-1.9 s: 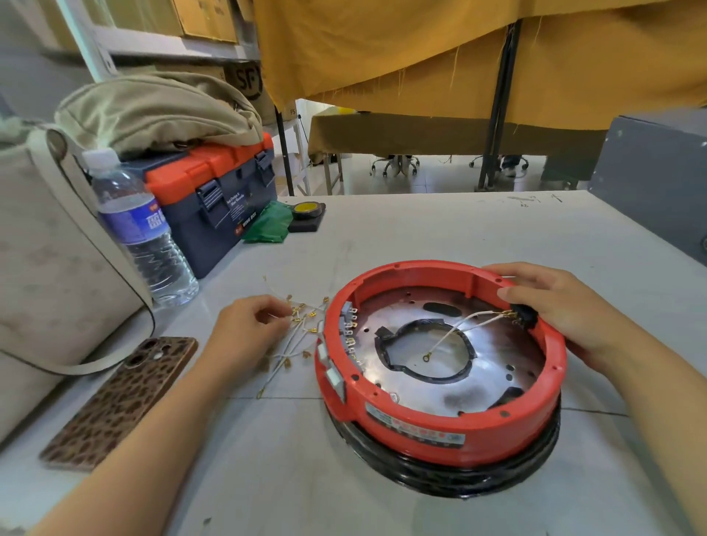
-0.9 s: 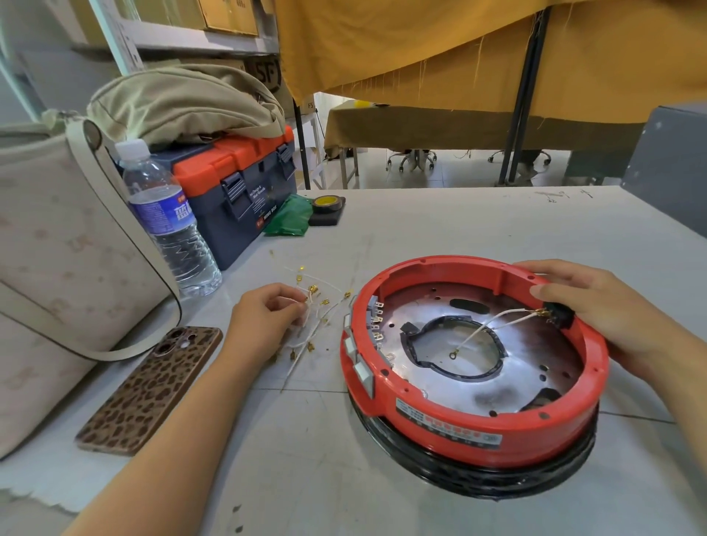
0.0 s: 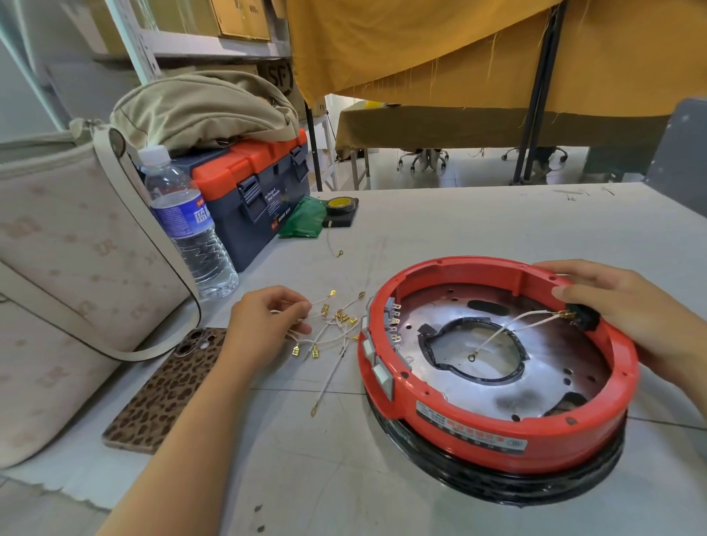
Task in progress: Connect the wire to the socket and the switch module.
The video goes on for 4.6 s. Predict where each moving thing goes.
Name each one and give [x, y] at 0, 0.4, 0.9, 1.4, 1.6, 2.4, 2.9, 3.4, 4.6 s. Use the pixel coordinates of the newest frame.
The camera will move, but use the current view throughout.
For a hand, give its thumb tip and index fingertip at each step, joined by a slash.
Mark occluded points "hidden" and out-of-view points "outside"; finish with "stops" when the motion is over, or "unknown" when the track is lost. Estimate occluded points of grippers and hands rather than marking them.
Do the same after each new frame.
white wire harness with brass terminals: [329, 312] [327, 307] [333, 297] [369, 286] [454, 298] [548, 323] [548, 322] [548, 321] [546, 300]
left hand: [305, 304]/[308, 307] [297, 293]/[299, 306] [284, 280]/[290, 288] [331, 263]/[336, 269] [392, 278]/[397, 278] [434, 256]/[443, 253] [409, 234]/[414, 225] [402, 232]/[411, 227] [414, 229]/[423, 228]
right hand: [551, 294]/[528, 273] [551, 294]/[527, 272] [551, 295]/[528, 273] [545, 280]/[528, 268] [557, 238]/[533, 245] [522, 279]/[517, 272] [522, 281]/[515, 272] [522, 278]/[514, 269] [543, 257]/[541, 262]

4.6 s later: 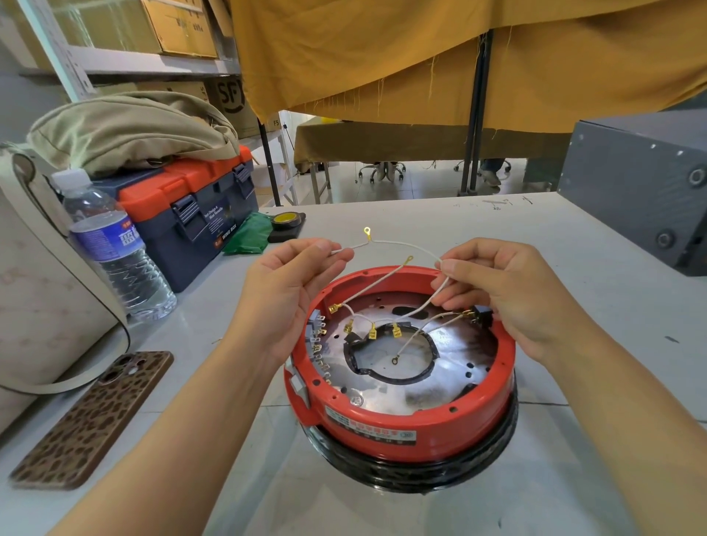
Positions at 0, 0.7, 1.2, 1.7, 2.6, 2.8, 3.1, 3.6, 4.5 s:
round red appliance housing with black base: [402, 374] [402, 374] [402, 374] [402, 374] [402, 377] [400, 378] [394, 375] [388, 373] [387, 372]
white wire harness with brass terminals: [425, 304] [441, 333] [423, 346] [407, 346] [394, 376] [396, 386] [395, 385] [395, 383] [400, 388]
left hand: [327, 245]/[334, 243] [321, 246]/[323, 241] [330, 251]/[329, 239] [358, 240]/[353, 228] [440, 296]/[440, 296] [453, 316]/[451, 317] [459, 317]/[457, 320] [454, 312]/[456, 320] [455, 312]/[457, 321]
right hand: [439, 265]/[437, 269] [435, 281]/[423, 279] [418, 322]/[409, 311] [419, 335]/[406, 336] [444, 286]/[437, 272] [456, 300]/[440, 283] [459, 297]/[443, 282] [454, 290]/[442, 280] [456, 290]/[442, 279]

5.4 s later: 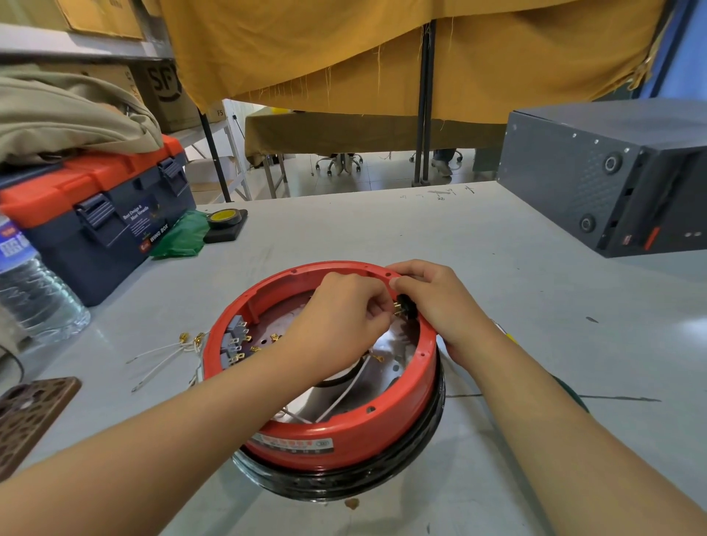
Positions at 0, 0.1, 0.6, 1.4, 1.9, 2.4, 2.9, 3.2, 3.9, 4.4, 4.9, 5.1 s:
round red appliance housing with black base: [325, 376] [326, 376] [327, 376] [329, 376] [333, 369] [333, 371] [348, 410] [347, 407] [328, 413] [329, 401] stops
white wire harness with brass terminals: [342, 393] [344, 393] [339, 391] [337, 390] [336, 380] [336, 380] [336, 380] [336, 380] [336, 380] [340, 334] [331, 329] [342, 325]
left hand: [386, 307]/[394, 313] [384, 308]/[394, 314] [384, 309]/[390, 316] [369, 291]/[373, 292] [256, 318]/[242, 290] [243, 323]/[244, 301] [288, 303]/[309, 285] [309, 291]/[333, 275] [335, 285]/[340, 273] [332, 318]/[344, 316] [311, 321]/[319, 317] [322, 322]/[323, 320]
right hand: [392, 283]/[377, 274] [392, 280]/[377, 274] [398, 263]/[379, 275] [393, 279]/[376, 263] [406, 278]/[383, 254] [399, 273]/[393, 281] [371, 285]/[366, 265] [364, 295]/[354, 281] [362, 290]/[379, 289] [374, 294]/[366, 288] [377, 298]/[372, 292] [382, 298]/[374, 283]

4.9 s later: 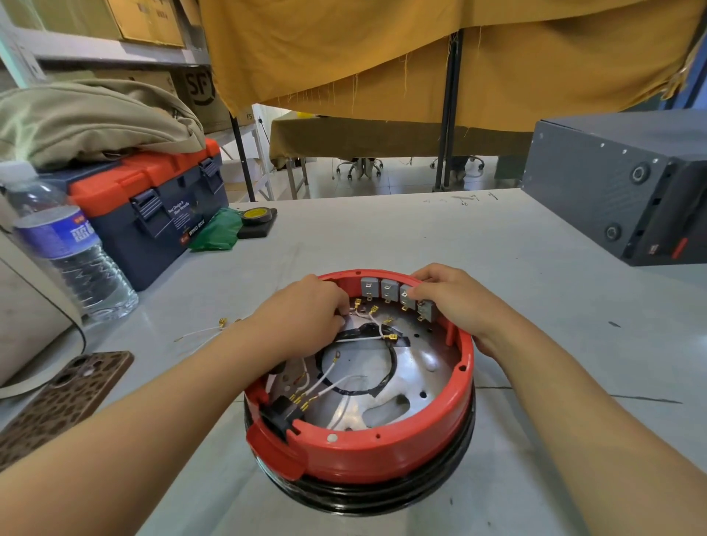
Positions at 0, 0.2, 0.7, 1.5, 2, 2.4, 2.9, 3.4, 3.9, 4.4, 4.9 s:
round red appliance housing with black base: [359, 388] [358, 385] [345, 371] [343, 373] [340, 365] [344, 360] [341, 362] [341, 363] [341, 362] [342, 371] [342, 373]
white wire harness with brass terminals: [359, 320] [369, 318] [400, 331] [321, 293] [331, 288] [337, 286] [335, 287] [336, 287] [336, 287] [330, 290] [328, 291]
left hand: [343, 311]/[349, 309] [352, 312]/[353, 311] [403, 330]/[407, 328] [401, 317]/[399, 321] [403, 325]/[403, 327] [407, 323]/[408, 330] [406, 323]/[408, 330] [408, 324]/[411, 332] [410, 324]/[411, 329] [405, 321]/[414, 331] [409, 325]/[414, 337]
right hand: [405, 292]/[400, 287] [409, 293]/[401, 279] [409, 289]/[407, 265] [408, 284]/[395, 270] [418, 286]/[402, 265] [422, 285]/[404, 265] [415, 289]/[402, 271] [414, 288]/[403, 269] [415, 282]/[401, 265] [414, 290]/[395, 269] [414, 289]/[395, 267]

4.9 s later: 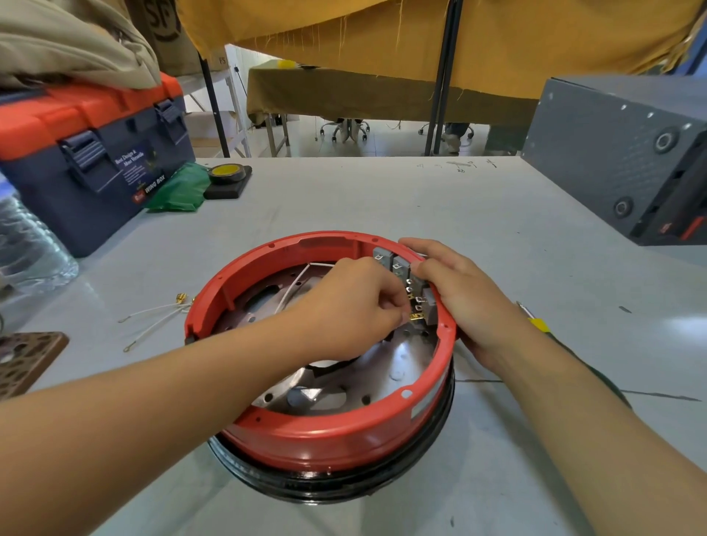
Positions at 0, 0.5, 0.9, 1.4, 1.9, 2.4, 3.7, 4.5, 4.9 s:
white wire harness with brass terminals: [309, 265] [309, 266] [309, 267] [309, 267] [310, 269] [382, 321] [383, 326] [387, 324] [395, 320]
left hand: [405, 308]/[411, 324] [401, 309]/[412, 321] [402, 307]/[413, 319] [402, 307]/[412, 320] [407, 306]/[412, 319] [386, 285]/[390, 293] [407, 296]/[394, 307] stops
right hand: [411, 265]/[390, 239] [411, 265]/[389, 240] [411, 267]/[388, 241] [411, 268]/[387, 241] [412, 267]/[388, 241] [412, 262]/[400, 253] stops

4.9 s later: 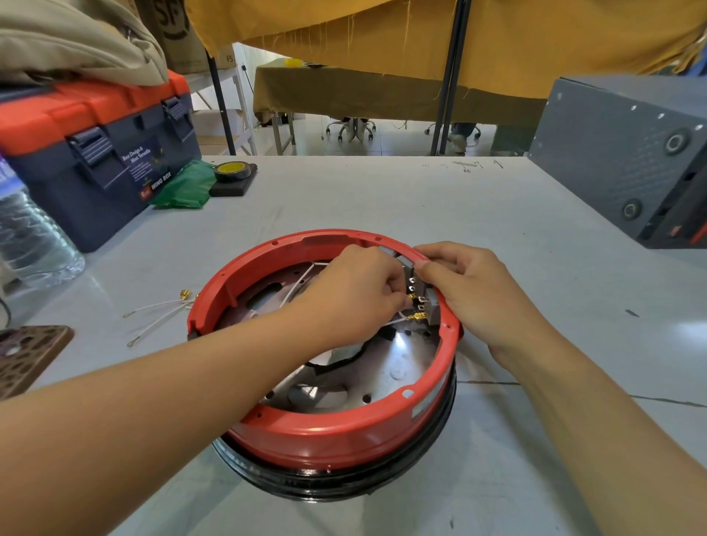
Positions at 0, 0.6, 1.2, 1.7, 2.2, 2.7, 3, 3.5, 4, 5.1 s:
white wire harness with brass terminals: [398, 319] [389, 321] [391, 320] [395, 318] [389, 320] [389, 319] [396, 326] [392, 332] stops
left hand: [410, 292]/[400, 306] [389, 292]/[405, 298] [394, 291]/[402, 298] [390, 287]/[401, 294] [390, 289]/[402, 293] [387, 276]/[390, 283] [407, 282]/[404, 291] [411, 284]/[404, 302] [408, 293]/[399, 303] [407, 290]/[404, 304]

